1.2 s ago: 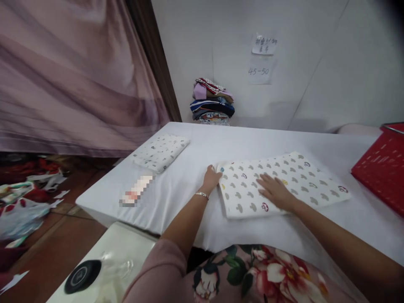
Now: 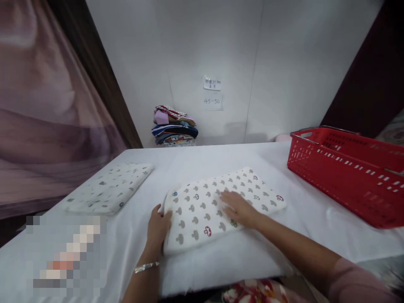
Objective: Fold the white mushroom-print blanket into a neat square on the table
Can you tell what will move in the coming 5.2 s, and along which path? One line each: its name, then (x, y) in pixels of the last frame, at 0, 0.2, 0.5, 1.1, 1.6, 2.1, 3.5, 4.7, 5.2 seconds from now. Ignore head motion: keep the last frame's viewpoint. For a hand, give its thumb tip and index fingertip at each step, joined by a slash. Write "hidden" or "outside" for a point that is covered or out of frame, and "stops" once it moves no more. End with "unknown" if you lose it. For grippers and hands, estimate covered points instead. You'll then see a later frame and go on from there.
white mushroom-print blanket: (220, 206) (216, 210) (220, 209) (222, 211) (222, 211) (223, 210) (219, 207) (245, 201) (250, 201)
left hand: (169, 210)/(160, 205) (169, 210)/(162, 204) (176, 204)/(169, 195) (193, 187)/(191, 182) (203, 181)/(205, 182) (202, 180)/(203, 183) (201, 194)/(196, 186) (203, 231)/(194, 222) (193, 199)/(182, 197)
right hand: (226, 210)/(220, 198) (248, 192)/(247, 183) (249, 177)/(248, 171) (243, 169)/(239, 168) (237, 172)/(236, 175) (237, 172)/(236, 174) (235, 180)/(234, 173) unknown

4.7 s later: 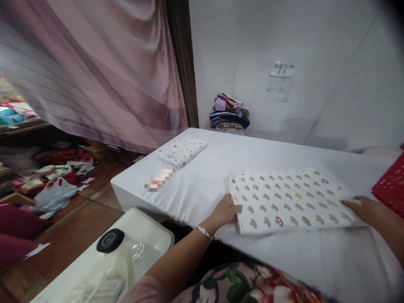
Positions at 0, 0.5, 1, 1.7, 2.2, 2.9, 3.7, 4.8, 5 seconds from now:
left hand: (237, 204)/(230, 195) (234, 178)/(224, 173) (231, 177)/(229, 173) (237, 175)/(237, 176) stops

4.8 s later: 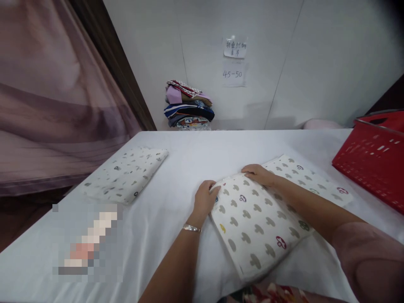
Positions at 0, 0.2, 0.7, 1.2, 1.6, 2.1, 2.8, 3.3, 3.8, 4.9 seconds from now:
left hand: (217, 187)/(216, 186) (217, 187)/(217, 190) (216, 187)/(217, 189) (216, 187)/(217, 189) (217, 186)/(216, 190) (222, 189)/(220, 192) (219, 188)/(217, 192) (222, 191)/(220, 192) (227, 196)/(228, 192) (217, 186)/(217, 183)
right hand: (246, 174)/(241, 174) (243, 176)/(238, 175) (238, 178)/(236, 178) (237, 176)/(236, 179) (236, 177)/(233, 179) (238, 176)/(235, 179) (237, 179)/(232, 180) (236, 179)/(231, 179) (242, 182)/(236, 182) (237, 175)/(233, 174)

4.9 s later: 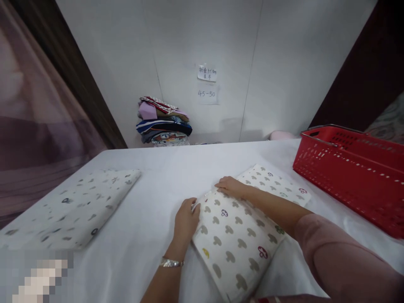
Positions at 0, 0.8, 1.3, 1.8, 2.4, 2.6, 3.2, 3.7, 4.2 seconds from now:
left hand: (198, 205)/(198, 201) (196, 207)/(196, 210) stops
right hand: (218, 190)/(214, 188) (220, 191)/(222, 191) (226, 187)/(224, 181) (245, 174)/(245, 168) (255, 169)/(253, 162) (255, 168)/(254, 164) (256, 168)/(258, 168) stops

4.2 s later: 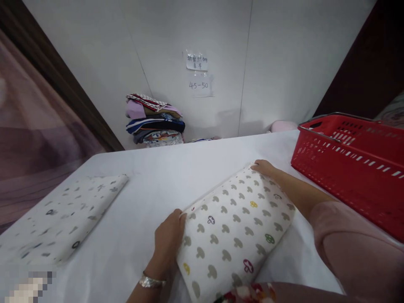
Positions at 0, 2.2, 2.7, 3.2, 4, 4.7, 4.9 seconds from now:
white mushroom-print blanket: (236, 224) (249, 221) (249, 222) (249, 222) (249, 227) (240, 229) (240, 229)
left hand: (185, 214)/(183, 221) (202, 295)/(182, 268) (204, 301)/(186, 271) outside/(185, 272) (183, 261)/(175, 247) (190, 218)/(189, 216) (189, 219)/(188, 218)
right hand: (251, 167)/(253, 167) (293, 188)/(291, 182) (294, 189)/(293, 183) (294, 191)/(294, 184) (213, 236)/(206, 212) (230, 210)/(225, 192) (236, 198)/(232, 184)

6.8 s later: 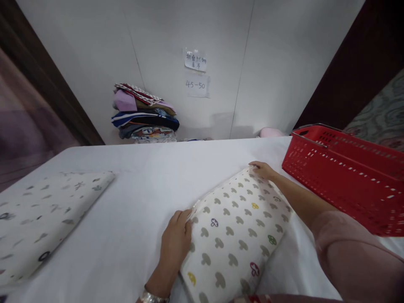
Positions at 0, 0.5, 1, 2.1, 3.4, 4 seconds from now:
left hand: (187, 221)/(192, 212) (187, 221)/(193, 212) (187, 222)/(193, 212) (190, 218)/(193, 214) (189, 217)/(193, 215) (197, 224)/(199, 220)
right hand: (253, 170)/(249, 166) (248, 171)/(244, 171) (247, 173)/(245, 173) (244, 173)/(240, 174) (244, 175)/(241, 177) (250, 179)/(250, 182)

